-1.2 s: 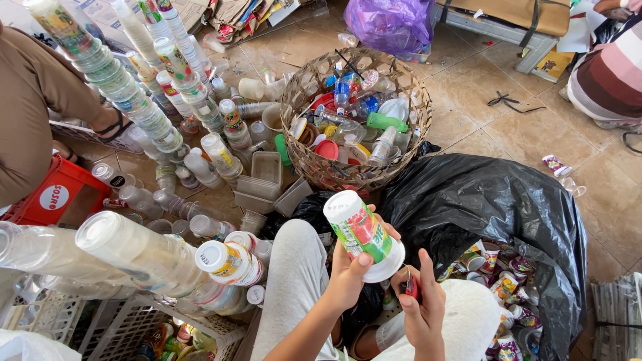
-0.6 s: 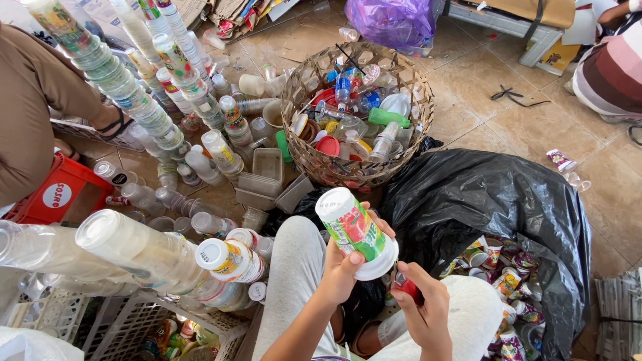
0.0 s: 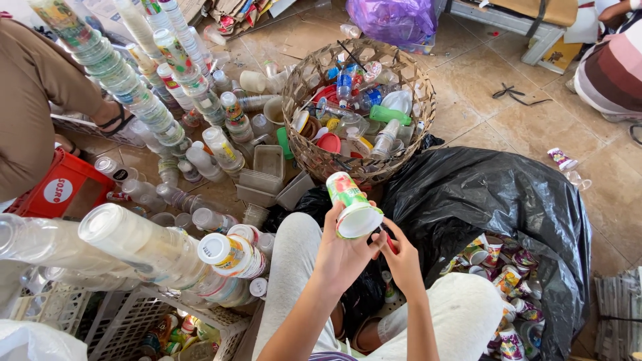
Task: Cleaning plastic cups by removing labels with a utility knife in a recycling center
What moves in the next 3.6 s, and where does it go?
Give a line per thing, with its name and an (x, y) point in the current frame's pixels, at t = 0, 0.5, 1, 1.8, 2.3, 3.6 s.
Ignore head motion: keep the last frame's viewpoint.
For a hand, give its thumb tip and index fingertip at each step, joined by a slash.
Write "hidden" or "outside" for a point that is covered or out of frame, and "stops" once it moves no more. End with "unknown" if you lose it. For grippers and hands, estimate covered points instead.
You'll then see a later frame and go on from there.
white plastic cup with green and red label: (352, 205) (353, 215) (354, 226) (361, 226) (355, 227) (348, 243)
red utility knife: (389, 242) (409, 245) (394, 285) (405, 270) (398, 286) (396, 277)
left hand: (336, 203)/(363, 198) (342, 217)/(357, 196) (329, 211)/(361, 196) (345, 205)/(362, 200) (325, 210)/(351, 190) (334, 225)/(333, 203)
right hand: (379, 237)/(382, 222) (416, 232)/(401, 215) (382, 286)/(384, 286) (389, 273)/(407, 261) (385, 289)/(393, 275) (379, 283)/(393, 264)

